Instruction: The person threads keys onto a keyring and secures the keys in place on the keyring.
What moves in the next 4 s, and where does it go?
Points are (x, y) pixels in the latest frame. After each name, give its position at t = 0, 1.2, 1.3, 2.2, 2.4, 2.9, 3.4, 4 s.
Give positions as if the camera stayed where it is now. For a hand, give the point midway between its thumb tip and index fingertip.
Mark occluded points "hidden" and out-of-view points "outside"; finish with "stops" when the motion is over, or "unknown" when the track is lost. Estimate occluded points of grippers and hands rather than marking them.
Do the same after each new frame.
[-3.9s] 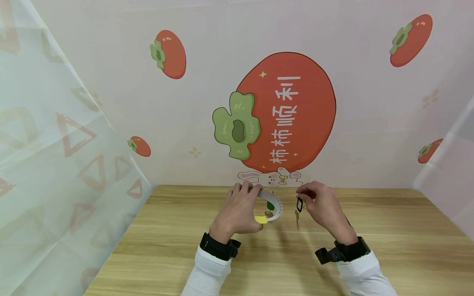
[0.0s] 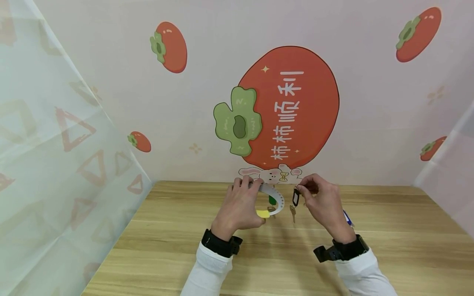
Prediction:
key with black tag: (295, 203) (290, 208) (289, 209) (287, 209) (288, 210) (287, 211) stops
right hand: (297, 188) (290, 192) (288, 193) (287, 194) (287, 195) (285, 197) stops

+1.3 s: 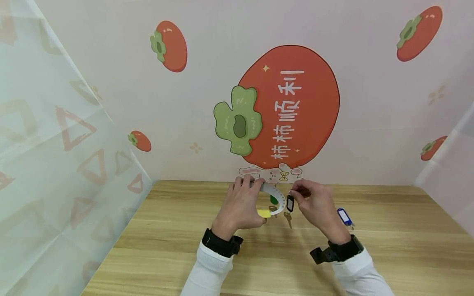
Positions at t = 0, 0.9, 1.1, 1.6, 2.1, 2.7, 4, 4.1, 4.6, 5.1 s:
key with black tag: (290, 208) (287, 208) (288, 209) (287, 210) (286, 212) (285, 212) (284, 215) (283, 216) (285, 214) (280, 214)
right hand: (289, 192) (287, 194) (287, 195) (285, 197) (284, 197) (283, 199) (284, 202) (284, 202) (283, 200) (282, 199)

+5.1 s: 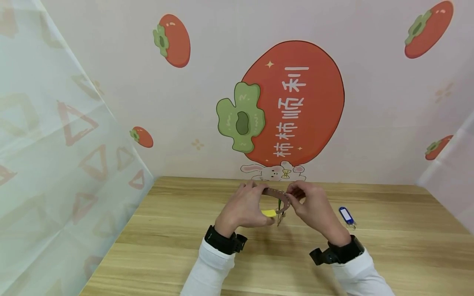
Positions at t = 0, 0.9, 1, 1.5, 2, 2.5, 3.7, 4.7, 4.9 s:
right hand: (284, 197) (284, 194) (284, 194) (285, 193) (285, 193) (286, 190) (288, 186) (286, 189) (285, 192)

